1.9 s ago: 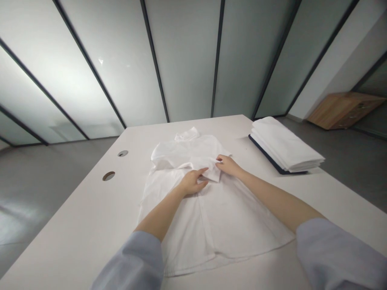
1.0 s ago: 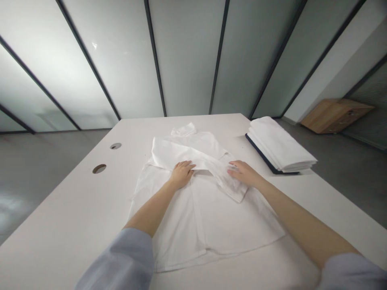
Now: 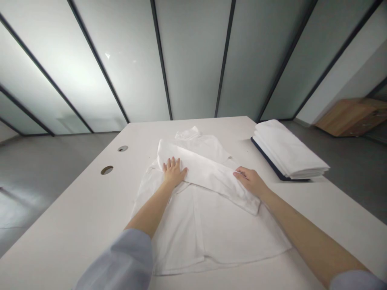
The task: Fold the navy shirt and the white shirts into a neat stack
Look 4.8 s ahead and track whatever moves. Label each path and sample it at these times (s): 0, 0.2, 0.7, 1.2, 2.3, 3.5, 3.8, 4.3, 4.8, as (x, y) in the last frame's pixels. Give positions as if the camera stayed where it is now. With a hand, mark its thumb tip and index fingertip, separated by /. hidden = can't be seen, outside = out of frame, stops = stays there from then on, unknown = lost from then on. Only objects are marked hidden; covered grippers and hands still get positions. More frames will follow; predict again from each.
white long-sleeved shirt: (198, 187) (198, 187) (198, 188) (197, 188) (198, 187) (199, 204) (200, 207) (202, 222) (200, 222)
left hand: (185, 168)/(178, 158) (177, 162)/(168, 154) (170, 156)/(166, 152) (157, 146)/(158, 148) (175, 166)/(169, 158) (180, 173)/(177, 165) (179, 171)/(175, 162) (180, 157)/(179, 152) (181, 156)/(182, 155)
right hand: (233, 173)/(236, 178) (239, 170)/(241, 175) (238, 175)/(246, 180) (237, 173)/(238, 178) (236, 182)/(236, 182) (217, 168)/(218, 163) (215, 170)/(217, 161) (218, 159)/(216, 155) (212, 155)/(211, 154)

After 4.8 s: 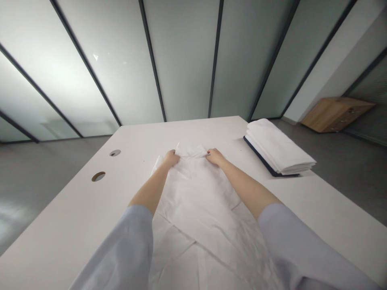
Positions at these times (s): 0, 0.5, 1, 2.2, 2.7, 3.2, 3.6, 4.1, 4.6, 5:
white long-sleeved shirt: (198, 224) (199, 224) (198, 223) (195, 187) (194, 169) (194, 167) (193, 167) (192, 167) (191, 161) (190, 161)
left hand: (177, 158)/(178, 157) (175, 163)/(178, 160) (186, 167)/(178, 158) (192, 169)/(186, 160) (190, 169)/(182, 160) (184, 172)/(181, 164) (176, 179)/(174, 171) (175, 179)/(172, 181) (182, 183)/(178, 173) (190, 207)/(191, 185)
right hand: (207, 156)/(206, 154) (210, 156)/(207, 154) (199, 167)/(202, 159) (199, 171)/(202, 161) (202, 164)/(203, 156) (210, 176)/(210, 166) (213, 177)/(212, 170) (212, 179)/(216, 183) (209, 181)/(208, 172) (204, 192)/(201, 188)

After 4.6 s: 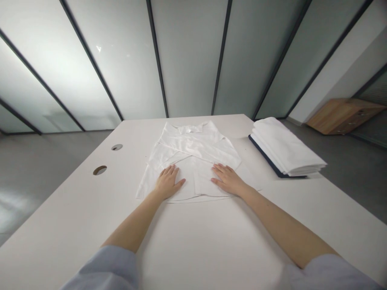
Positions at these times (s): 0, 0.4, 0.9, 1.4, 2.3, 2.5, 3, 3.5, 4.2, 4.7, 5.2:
left hand: (184, 180)/(180, 170) (192, 204)/(193, 182) (193, 195)/(197, 182) (188, 193)/(196, 186) (186, 192)/(196, 185) (187, 191)/(195, 183) (185, 188)/(192, 181) (181, 187)/(190, 179) (168, 185)/(178, 178) (142, 185)/(149, 184) (147, 143)/(149, 143)
right hand: (212, 179)/(211, 170) (207, 189)/(204, 186) (204, 201)/(201, 190) (208, 192)/(201, 188) (212, 190)/(203, 187) (211, 189)/(203, 187) (212, 185)/(203, 182) (213, 184)/(204, 180) (227, 183)/(217, 178) (255, 179)/(245, 178) (248, 129)/(245, 131)

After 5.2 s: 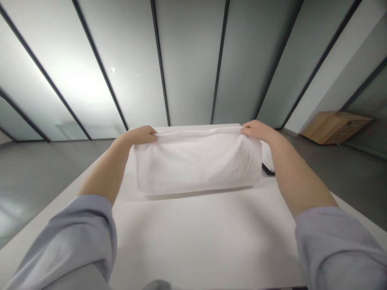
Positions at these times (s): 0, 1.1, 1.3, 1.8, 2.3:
white long-sleeved shirt: (197, 161) (195, 170) (195, 170) (195, 170) (194, 167)
left hand: (155, 142)/(156, 143) (177, 169)/(175, 169) (182, 170)/(176, 170) (193, 176)/(181, 169) (193, 173)/(182, 164)
right hand: (237, 132)/(236, 135) (211, 167)/(212, 164) (211, 168)/(212, 164) (211, 167)/(212, 165) (204, 168)/(203, 164)

